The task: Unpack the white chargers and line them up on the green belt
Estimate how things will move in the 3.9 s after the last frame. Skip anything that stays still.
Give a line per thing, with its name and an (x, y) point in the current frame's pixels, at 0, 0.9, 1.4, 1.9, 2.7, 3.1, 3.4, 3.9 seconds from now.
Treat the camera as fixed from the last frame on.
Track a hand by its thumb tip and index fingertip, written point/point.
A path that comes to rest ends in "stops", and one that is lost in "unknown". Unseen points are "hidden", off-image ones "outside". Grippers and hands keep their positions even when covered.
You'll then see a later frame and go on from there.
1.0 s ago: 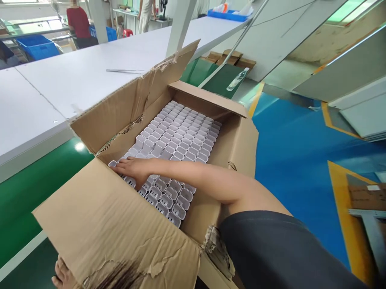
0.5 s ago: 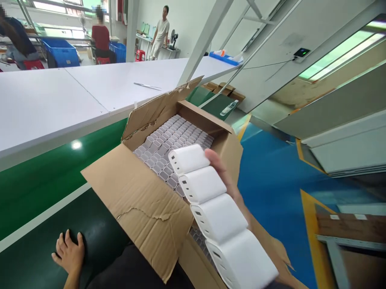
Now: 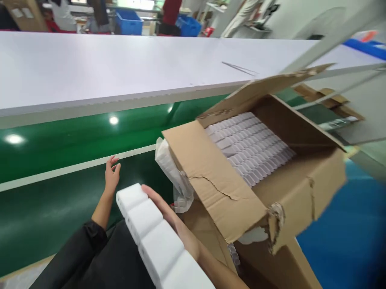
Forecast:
row of four white chargers: (158, 239) (49, 206) (47, 203) (44, 199) (49, 201) (75, 200) stops
left hand: (117, 165)/(113, 156) (61, 228)/(48, 233) unknown
right hand: (158, 251)/(143, 187) (48, 220)/(37, 201) (135, 208)/(131, 204) (158, 203)/(156, 201) (113, 187)/(114, 183) (75, 209)/(63, 195) (74, 209)/(64, 199) (61, 188)/(49, 184)

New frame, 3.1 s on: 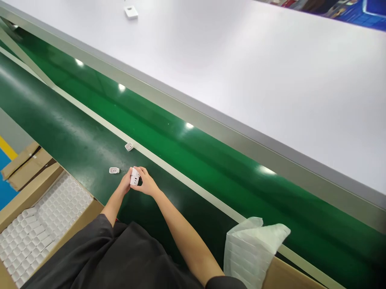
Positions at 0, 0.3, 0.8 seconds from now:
left hand: (134, 167)/(139, 174) (119, 175)/(116, 166) (118, 180)/(117, 179)
right hand: (132, 187)/(133, 167) (129, 182)/(130, 166) (135, 157)/(131, 146)

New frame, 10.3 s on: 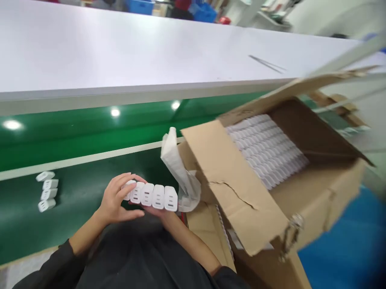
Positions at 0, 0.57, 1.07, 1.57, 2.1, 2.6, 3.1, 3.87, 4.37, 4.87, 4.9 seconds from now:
row of five white chargers: (151, 195) (91, 185) (88, 172) (84, 172) (85, 172) (77, 173) (81, 171) (68, 172) stops
left hand: (141, 211)/(135, 185) (94, 189)/(89, 181) (82, 175)/(80, 169) (86, 179)/(84, 167) (99, 176)/(95, 168) (89, 174)/(84, 166) (76, 179)/(75, 166) (52, 182)/(58, 168) (71, 164)/(82, 155) (162, 169)/(166, 161) (168, 170)/(174, 163)
right hand: (146, 179)/(133, 177) (91, 182)/(87, 185) (93, 171)/(94, 168) (92, 171)/(93, 168) (97, 168)/(94, 169) unknown

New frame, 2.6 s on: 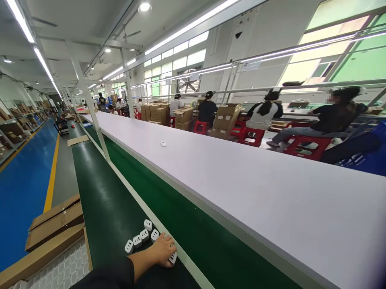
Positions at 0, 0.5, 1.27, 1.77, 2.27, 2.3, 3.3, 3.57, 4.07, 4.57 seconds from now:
row of five white chargers: (165, 246) (169, 251) (164, 239) stops
left hand: (172, 267)/(175, 250) (160, 251)/(170, 239) (150, 231)/(163, 226) (175, 242)/(190, 248) unknown

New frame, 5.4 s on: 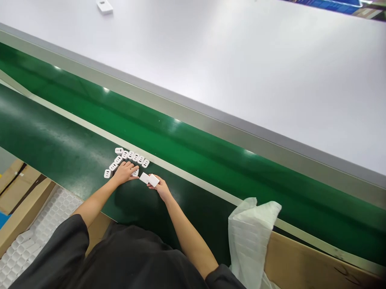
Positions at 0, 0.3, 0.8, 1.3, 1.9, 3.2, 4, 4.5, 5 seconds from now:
row of five white chargers: (142, 176) (140, 173) (134, 167) (133, 167) (133, 168) (132, 166) hidden hidden (136, 165)
left hand: (139, 176)/(138, 169) (135, 172)/(136, 164) (124, 168)/(128, 162) (118, 166)/(125, 162) (135, 180)/(138, 178) (136, 176)/(134, 177) unknown
right hand: (150, 182)/(149, 176) (159, 185)/(158, 174) (171, 194)/(161, 182) (160, 204)/(161, 197) (146, 182)/(141, 171) (142, 179)/(147, 166) outside outside unknown

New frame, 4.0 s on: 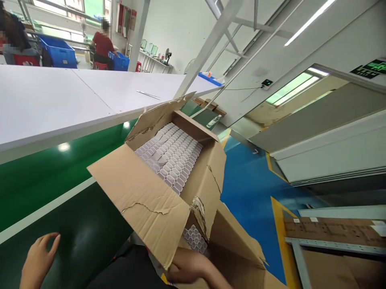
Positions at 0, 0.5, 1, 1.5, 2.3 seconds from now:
row of white chargers: hidden (171, 149) (151, 190) outside outside
right hand: (164, 280)/(151, 269) (167, 158)/(169, 142) unknown

